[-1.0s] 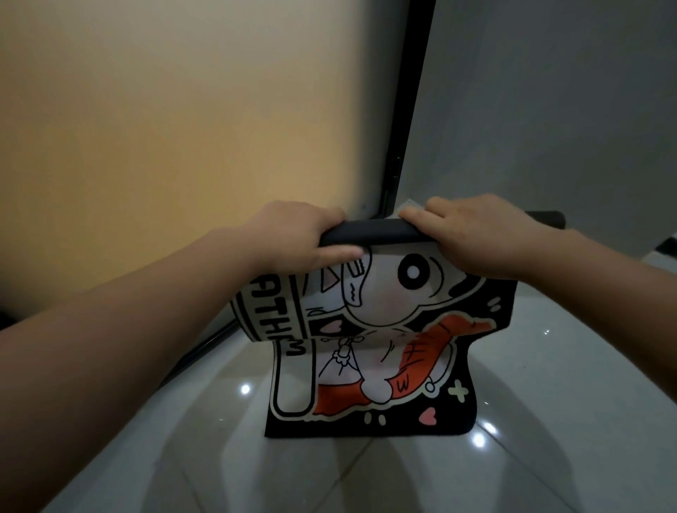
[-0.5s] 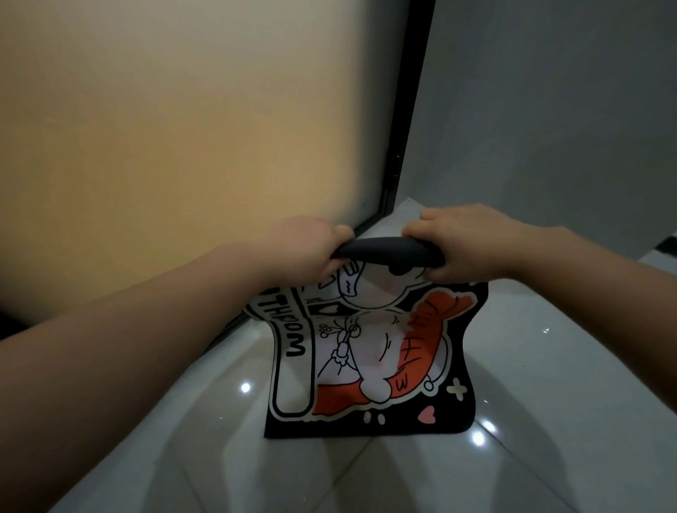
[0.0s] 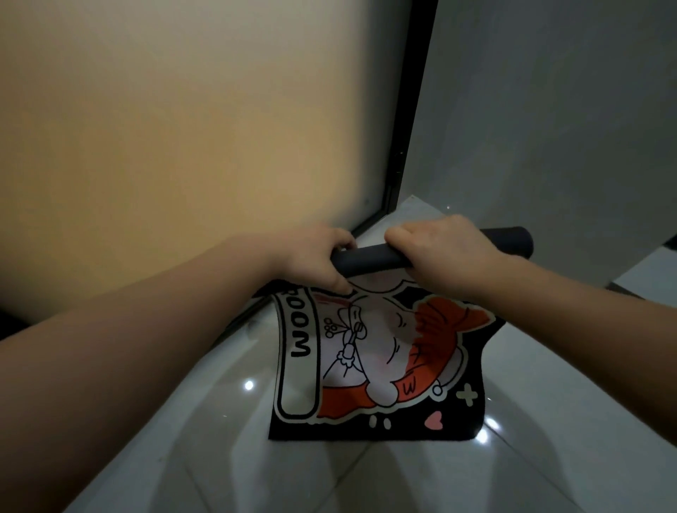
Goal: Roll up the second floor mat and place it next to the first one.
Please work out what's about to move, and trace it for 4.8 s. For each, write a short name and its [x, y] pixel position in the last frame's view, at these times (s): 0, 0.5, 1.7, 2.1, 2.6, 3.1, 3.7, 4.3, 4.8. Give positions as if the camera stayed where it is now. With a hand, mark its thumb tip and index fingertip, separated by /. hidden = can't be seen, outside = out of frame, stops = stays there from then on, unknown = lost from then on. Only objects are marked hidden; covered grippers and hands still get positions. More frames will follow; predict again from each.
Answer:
black cartoon-print floor mat: [383, 333] [369, 332] [399, 342] [377, 330] [387, 316] [390, 303] [380, 291] [383, 292] [379, 285]
left hand: [350, 288]/[357, 256] [359, 255]/[359, 243] [375, 319]/[376, 298] [373, 285]/[374, 268] [367, 291]/[367, 277] [367, 297]/[368, 259] [366, 274]/[369, 251] [359, 279]/[365, 258] [369, 298]/[370, 272]
right hand: [407, 252]/[397, 244] [397, 290]/[391, 261] [406, 296]/[409, 282] [409, 316]/[403, 296] [402, 291]/[406, 274] [403, 278]/[401, 264] [411, 295]/[404, 276] [405, 294]/[399, 269] [411, 267]/[401, 252]

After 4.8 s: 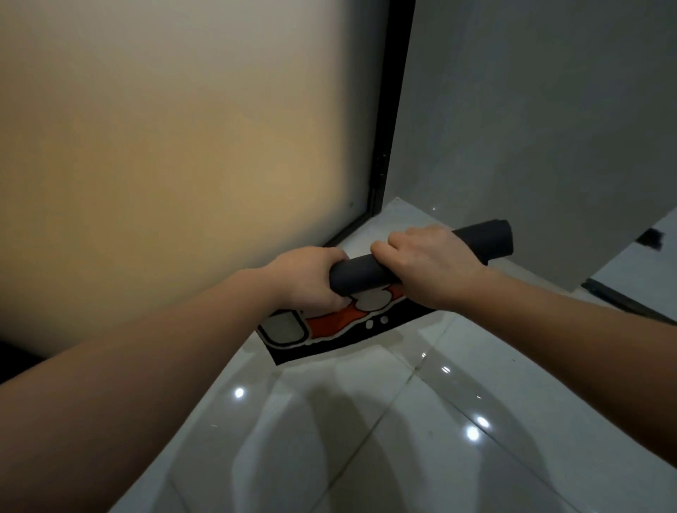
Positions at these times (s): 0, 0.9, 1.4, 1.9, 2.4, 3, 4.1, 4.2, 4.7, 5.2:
black cartoon-print floor mat: [362, 288] [350, 279] [358, 277] [365, 277] [372, 282] [293, 263] outside hidden hidden hidden
left hand: [352, 301]/[352, 275] [333, 279]/[337, 255] [338, 303]/[339, 270] [340, 298]/[339, 257] [341, 322]/[336, 297] [260, 279]/[251, 275] unknown
right hand: [394, 269]/[383, 254] [379, 302]/[377, 278] [381, 272]/[379, 258] [400, 283]/[394, 270] [414, 285]/[398, 267] [346, 258]/[333, 240] outside outside unknown

